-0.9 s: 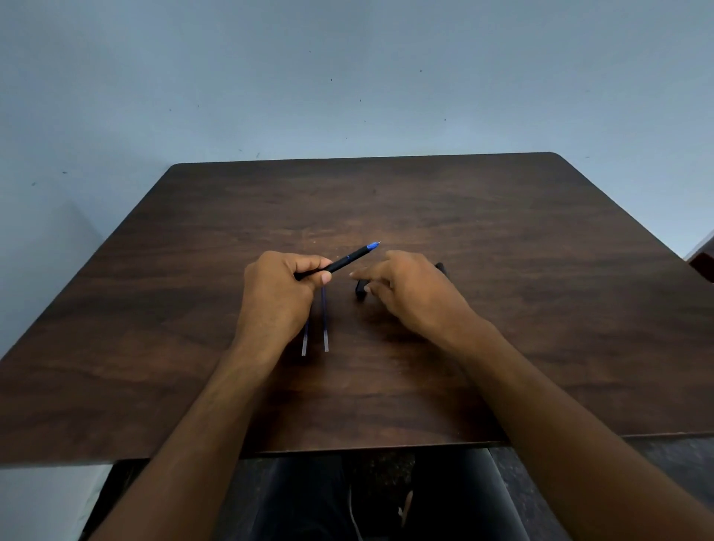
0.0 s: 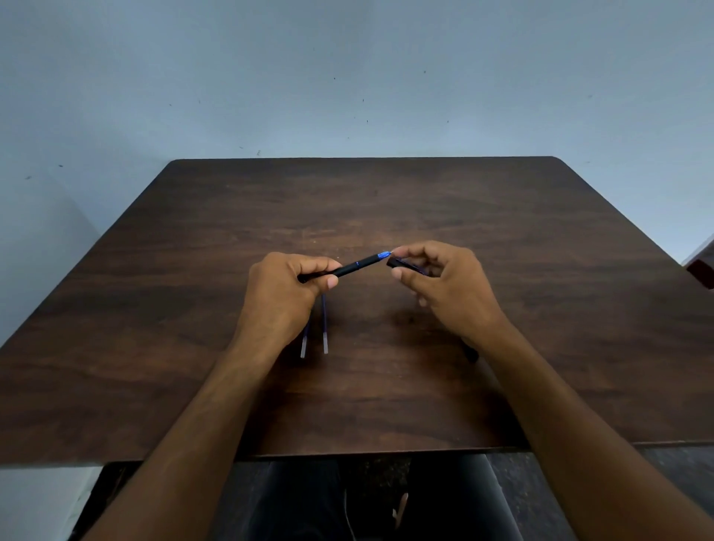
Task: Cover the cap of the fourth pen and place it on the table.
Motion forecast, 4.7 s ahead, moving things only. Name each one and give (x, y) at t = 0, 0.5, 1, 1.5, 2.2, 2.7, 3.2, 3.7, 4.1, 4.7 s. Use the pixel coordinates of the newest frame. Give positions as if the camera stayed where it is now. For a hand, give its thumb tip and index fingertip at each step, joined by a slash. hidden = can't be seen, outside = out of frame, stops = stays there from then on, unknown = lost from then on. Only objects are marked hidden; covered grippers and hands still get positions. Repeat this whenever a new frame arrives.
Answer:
black pen with blue tip: (345, 269) (351, 267) (363, 265) (361, 264) (359, 264) (377, 264) (424, 283) (439, 320) (430, 316) (436, 321)
black pen cap with blue clip: (407, 265) (425, 253) (420, 244) (395, 245) (391, 247) (401, 229) (411, 235) (420, 289) stops
left hand: (330, 278)/(335, 259) (336, 277)/(341, 257) (346, 274)/(353, 256) (351, 274)/(354, 256) (345, 272)/(343, 252) (386, 267)/(376, 259) (403, 282)/(391, 271) (346, 257)/(344, 256) (335, 275)/(333, 278) (336, 268)/(336, 272)
right hand: (394, 273)/(394, 259) (413, 254)/(406, 246) (408, 247)/(414, 227) (408, 241)/(413, 237) (402, 244)/(407, 243) (386, 244)/(406, 234) (412, 255)/(417, 259) (420, 295)/(432, 301) (421, 296)/(434, 299) (443, 297)/(458, 303)

